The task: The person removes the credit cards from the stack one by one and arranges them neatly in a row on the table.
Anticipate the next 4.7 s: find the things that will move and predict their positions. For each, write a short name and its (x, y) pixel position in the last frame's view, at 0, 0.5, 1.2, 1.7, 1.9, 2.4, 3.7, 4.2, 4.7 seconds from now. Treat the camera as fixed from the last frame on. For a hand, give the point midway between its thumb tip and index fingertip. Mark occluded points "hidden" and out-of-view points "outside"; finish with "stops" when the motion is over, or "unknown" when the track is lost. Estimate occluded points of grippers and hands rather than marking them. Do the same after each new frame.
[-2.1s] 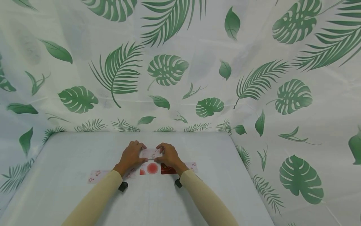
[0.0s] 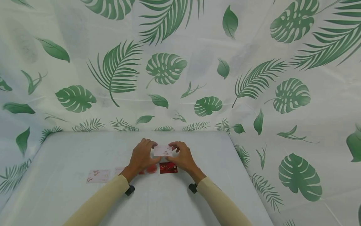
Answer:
pale pink floral card: (163, 151) (168, 152) (175, 156) (179, 158) (181, 158) (184, 159) (192, 162) (195, 163) (197, 163)
left hand: (166, 151) (171, 152) (176, 155) (180, 157) (181, 159) (183, 159) (190, 161) (192, 162) (195, 163)
right hand: (174, 150) (179, 152) (185, 156) (189, 158) (191, 158) (195, 160) (202, 161) (205, 162) (207, 163)

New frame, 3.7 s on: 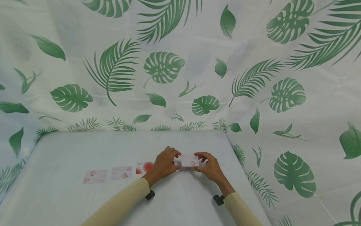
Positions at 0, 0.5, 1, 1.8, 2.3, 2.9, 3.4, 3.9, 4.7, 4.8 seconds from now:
pale pink floral card: (190, 161) (192, 162) (194, 162) (199, 162) (200, 163) (200, 163) (201, 163) stops
left hand: (188, 160) (190, 161) (193, 162) (197, 162) (198, 163) (199, 163) (200, 162) stops
right hand: (200, 160) (202, 161) (204, 161) (209, 162) (210, 162) (211, 162) stops

